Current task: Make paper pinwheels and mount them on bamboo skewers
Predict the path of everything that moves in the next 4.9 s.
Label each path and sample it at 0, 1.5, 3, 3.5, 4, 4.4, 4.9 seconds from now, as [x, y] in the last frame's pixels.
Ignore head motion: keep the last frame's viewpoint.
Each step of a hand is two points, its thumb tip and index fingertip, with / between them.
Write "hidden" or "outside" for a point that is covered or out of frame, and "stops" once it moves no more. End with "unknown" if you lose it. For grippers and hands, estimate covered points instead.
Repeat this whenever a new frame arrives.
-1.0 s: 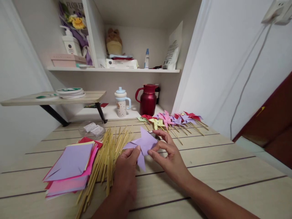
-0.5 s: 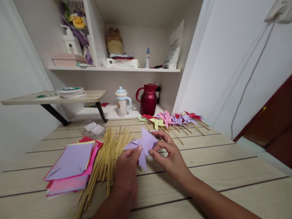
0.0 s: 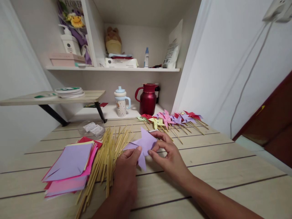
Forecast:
purple paper pinwheel: [142, 145] [150, 151] [149, 146] [148, 147] [134, 142] stops
left hand: [143, 147]/[144, 151] [150, 152]/[151, 153] [151, 149]/[150, 145] [150, 150]/[147, 146] [134, 143]/[132, 138] [134, 143]/[130, 137] [135, 144]/[133, 138]
right hand: [150, 152]/[154, 156] [151, 152]/[149, 144] [152, 147]/[150, 145] [150, 148]/[149, 146] [154, 139]/[152, 138] [152, 150]/[147, 145] [149, 153]/[142, 149]

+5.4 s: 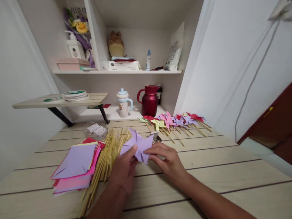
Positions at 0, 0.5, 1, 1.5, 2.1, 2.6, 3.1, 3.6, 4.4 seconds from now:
purple paper pinwheel: [138, 145] [141, 146] [144, 148] [145, 148] [145, 150] [141, 147] [144, 148] [147, 149] [148, 150]
left hand: [139, 145]/[138, 144] [143, 146]/[143, 146] [146, 149]/[145, 145] [147, 150]/[145, 145] [148, 151]/[146, 148] [143, 146]/[142, 145] [144, 149]/[144, 148] [148, 150]/[146, 149] [149, 152]/[147, 150]
right hand: [149, 156]/[144, 153] [149, 151]/[145, 153] [149, 150]/[154, 162] [149, 151]/[154, 161] [148, 151]/[152, 159] [165, 137]/[159, 136] [151, 157]/[156, 128] [151, 156]/[151, 135] [151, 155]/[152, 153]

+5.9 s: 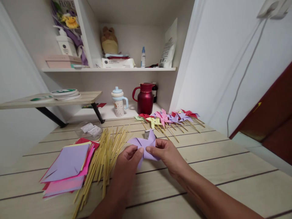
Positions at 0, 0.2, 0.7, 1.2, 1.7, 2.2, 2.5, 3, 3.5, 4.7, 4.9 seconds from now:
purple paper pinwheel: [144, 147] [145, 145] [143, 147] [143, 147] [143, 147] [141, 146] [142, 148] [144, 147] [144, 146] [140, 147] [138, 145]
left hand: [145, 147]/[144, 150] [140, 144]/[140, 142] [144, 150]/[143, 149] [146, 150]/[144, 150] [145, 150]/[143, 153] [142, 150]/[142, 153] [144, 151]/[143, 153] [145, 151]/[145, 151] [145, 149]/[143, 147] [140, 149]/[140, 149] [137, 146]/[137, 147]
right hand: [146, 149]/[149, 152] [147, 147]/[151, 150] [146, 149]/[149, 152] [146, 150]/[149, 153] [145, 149]/[149, 153] [144, 149]/[143, 148] [144, 150]/[144, 150] [146, 149]/[146, 150] [145, 148]/[147, 151] [145, 146]/[144, 147] [151, 136]/[147, 141]

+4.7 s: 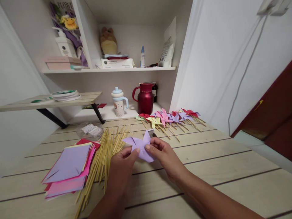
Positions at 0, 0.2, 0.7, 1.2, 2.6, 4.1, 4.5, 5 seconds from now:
purple paper pinwheel: [141, 147] [139, 145] [132, 144] [132, 142] [130, 141] [133, 142] stops
left hand: [140, 149]/[140, 149] [138, 146]/[137, 147] [132, 145]/[130, 145] [133, 144]/[132, 142] [130, 143]/[130, 142] [131, 144]/[131, 143] stops
right hand: [145, 145]/[145, 146] [152, 136]/[148, 141] [166, 125]/[160, 129] [161, 130]/[161, 132] [153, 135]/[152, 138] [148, 137]/[148, 134] [149, 134]/[150, 131] [150, 141]/[150, 143]

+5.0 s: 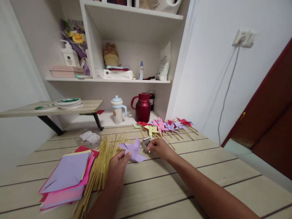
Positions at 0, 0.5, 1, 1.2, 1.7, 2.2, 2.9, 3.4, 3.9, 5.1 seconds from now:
small metal thumbtack: [149, 151] [153, 163] [153, 162] [153, 162] hidden hidden hidden [152, 168] [152, 167] [150, 155]
right hand: [148, 149]/[148, 150] [150, 158]/[151, 160] [154, 163]/[152, 161] [153, 163]/[153, 163] [154, 170]/[154, 172] [153, 171]/[154, 170] [152, 167]/[152, 167] [153, 167]/[152, 167] [154, 171]/[154, 169] [150, 155]/[151, 156]

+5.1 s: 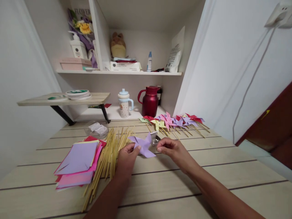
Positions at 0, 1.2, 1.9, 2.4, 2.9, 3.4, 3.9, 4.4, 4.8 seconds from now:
purple paper pinwheel: [142, 145] [144, 143] [145, 143] [146, 144] [146, 144] stops
small metal thumbtack: [157, 148] [148, 149] [147, 149] [147, 149] [148, 149] [148, 148] [148, 147] stops
right hand: [156, 148]/[158, 150] [148, 149]/[149, 150] [148, 149]/[149, 151] [149, 149]/[150, 150] [149, 149]/[150, 151] [150, 148]/[151, 150] [150, 147]/[152, 149] stops

